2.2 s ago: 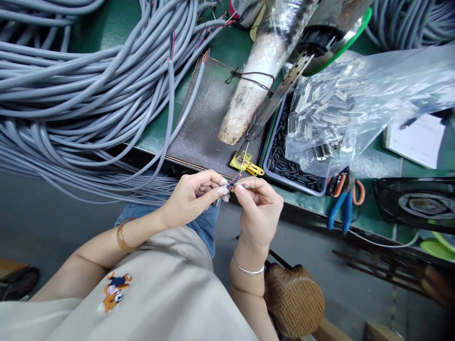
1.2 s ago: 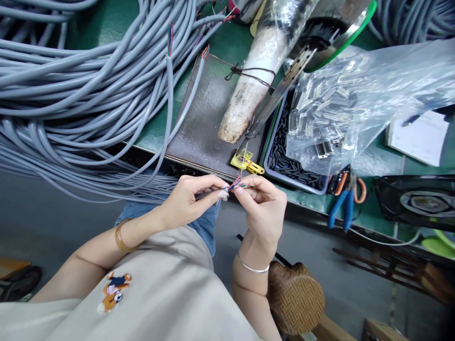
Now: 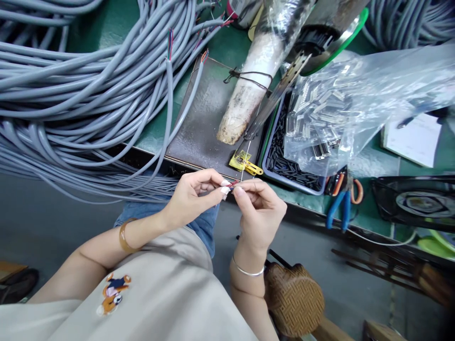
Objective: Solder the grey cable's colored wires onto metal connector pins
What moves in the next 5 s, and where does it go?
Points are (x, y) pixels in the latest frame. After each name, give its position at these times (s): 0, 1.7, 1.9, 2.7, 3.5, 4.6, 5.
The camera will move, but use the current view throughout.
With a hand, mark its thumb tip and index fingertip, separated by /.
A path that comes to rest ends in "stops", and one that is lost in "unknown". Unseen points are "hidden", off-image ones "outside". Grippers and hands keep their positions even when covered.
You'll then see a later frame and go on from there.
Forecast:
grey cable with colored wires: (220, 188) (218, 190) (215, 182) (198, 179) (156, 192) (213, 178) (218, 179)
metal pin connector: hidden hidden hidden hidden (306, 150) (306, 169) (306, 182)
thin solder wire: (246, 159) (274, 156) (299, 176) hidden hidden hidden hidden
left hand: (232, 191)/(227, 190) (223, 189)/(220, 194) (226, 181)/(214, 187) (207, 180)/(198, 185) (149, 192)/(158, 191) (223, 177)/(211, 182) (233, 180)/(215, 181)
right hand: (233, 187)/(232, 190) (298, 214)/(275, 219) (308, 202)/(317, 186) (324, 145)/(326, 147) (300, 157)/(305, 159) unknown

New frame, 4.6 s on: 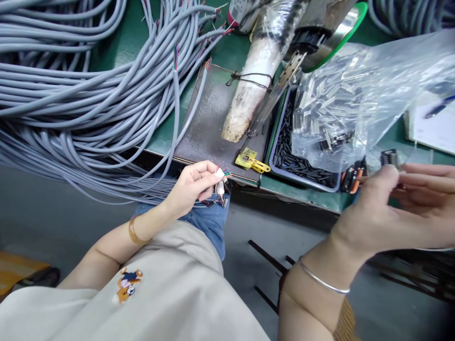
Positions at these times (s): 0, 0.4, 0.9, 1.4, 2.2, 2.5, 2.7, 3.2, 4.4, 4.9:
grey cable with colored wires: (220, 175) (225, 176) (230, 179) (228, 169) (229, 183) (226, 171) (227, 168) (230, 159) stops
metal pin connector: (314, 163) (313, 174) (255, 173) (249, 167) (251, 182) (250, 167) (243, 164) (246, 160) stops
thin solder wire: hidden hidden (273, 136) (266, 141) (273, 139) hidden hidden hidden hidden hidden
left hand: (229, 173)/(218, 179) (238, 176)/(222, 178) (241, 185)/(228, 185) (239, 172)/(228, 174) (238, 188)/(228, 187) (232, 174)/(222, 175) (236, 170)/(224, 171) (243, 160)/(227, 163) (240, 158)/(227, 164) (242, 161)/(228, 164)

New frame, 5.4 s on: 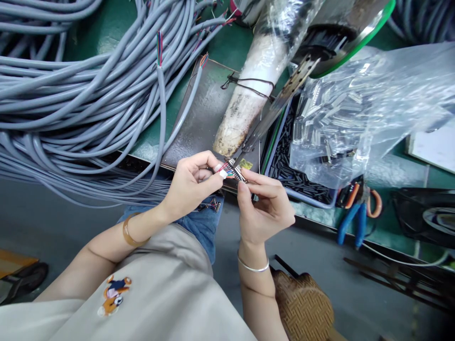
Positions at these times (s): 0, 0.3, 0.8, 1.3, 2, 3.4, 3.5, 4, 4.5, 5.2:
thin solder wire: hidden hidden hidden hidden hidden (268, 166) (276, 164) (260, 155) hidden hidden
left hand: (230, 177)/(217, 178) (229, 178)/(219, 178) (228, 177)/(222, 178) (230, 178)/(219, 178) (234, 180)/(218, 179) (231, 187)/(217, 183) (232, 189)/(216, 184) (232, 180)/(218, 181) (227, 174)/(221, 177) (233, 181)/(218, 179)
right hand: (239, 182)/(241, 187) (238, 182)/(242, 188) (235, 180)/(240, 186) (237, 183)/(242, 189) (237, 183)/(241, 187) (276, 204)/(285, 198) (294, 213)/(325, 208) (233, 191)/(236, 195) (236, 182)/(240, 185) (238, 183)/(241, 189)

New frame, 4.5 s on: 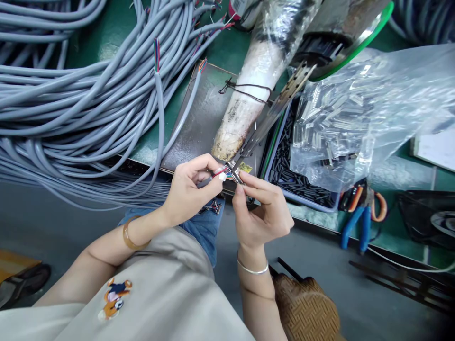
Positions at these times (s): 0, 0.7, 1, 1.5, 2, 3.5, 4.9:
left hand: (225, 178)/(219, 181) (231, 186)/(217, 184) (229, 185)/(217, 186) (228, 182)/(217, 181) (227, 182)/(218, 180) (238, 182)/(221, 179) (231, 180)/(219, 179)

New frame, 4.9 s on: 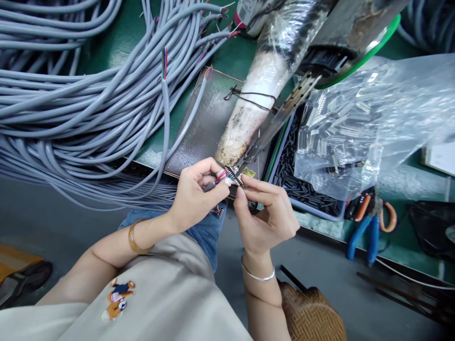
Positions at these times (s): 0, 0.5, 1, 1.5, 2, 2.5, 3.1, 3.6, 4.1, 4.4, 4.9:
grey cable with colored wires: (222, 178) (222, 178) (221, 176) (221, 178) (214, 201) (208, 204) (215, 191) (218, 182) (216, 179) stops
metal pin connector: (235, 176) (236, 176) (235, 176) (232, 176) (228, 190) (221, 195) (228, 183) (235, 178) (233, 177) (232, 177) (236, 176)
thin solder wire: hidden hidden hidden hidden (259, 169) (285, 195) (257, 169) hidden hidden hidden hidden
left hand: (234, 185)/(223, 184) (241, 187)/(224, 183) (239, 184)/(222, 183) (243, 185)/(221, 185) (227, 211)/(219, 192) (217, 209)/(221, 202) (223, 196)/(216, 194) (223, 184)/(224, 187) (222, 182)/(222, 184) (222, 183)/(218, 184) (223, 180)/(224, 184)
right hand: (237, 188)/(240, 195) (238, 188)/(241, 196) (236, 187)/(239, 196) (232, 190)/(235, 199) (237, 197)/(241, 205) (294, 254)/(327, 264) (236, 197)/(236, 203) (236, 193)/(239, 199) (235, 192)/(237, 200) (235, 192)/(236, 198) (237, 186)/(239, 192)

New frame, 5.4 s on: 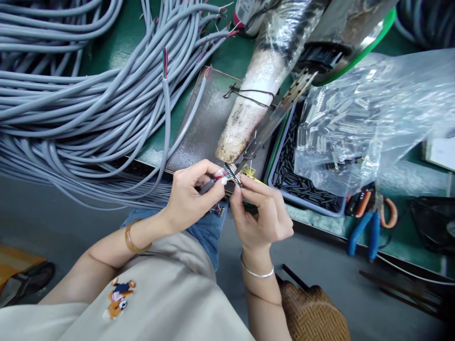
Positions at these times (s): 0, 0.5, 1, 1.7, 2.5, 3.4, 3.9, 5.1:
grey cable with colored wires: (216, 179) (215, 182) (216, 175) (219, 180) (215, 212) (214, 202) (213, 212) (220, 198)
metal pin connector: (233, 174) (230, 174) (233, 172) (235, 178) (227, 208) (226, 191) (232, 209) (231, 190)
thin solder wire: hidden hidden hidden hidden (259, 179) (265, 188) (272, 184) (264, 168)
left hand: (222, 181)/(219, 182) (223, 183)/(221, 185) (221, 178)/(222, 179) (227, 183)/(219, 185) (217, 221)/(220, 231) (220, 212)/(219, 202) (220, 222)/(209, 214) (235, 205)/(219, 197)
right hand: (233, 187)/(235, 194) (236, 188)/(236, 194) (235, 183)/(237, 189) (240, 198)/(243, 206) (233, 206)/(237, 215) (225, 208)/(226, 218) (266, 220)/(273, 229) (249, 204)/(252, 210)

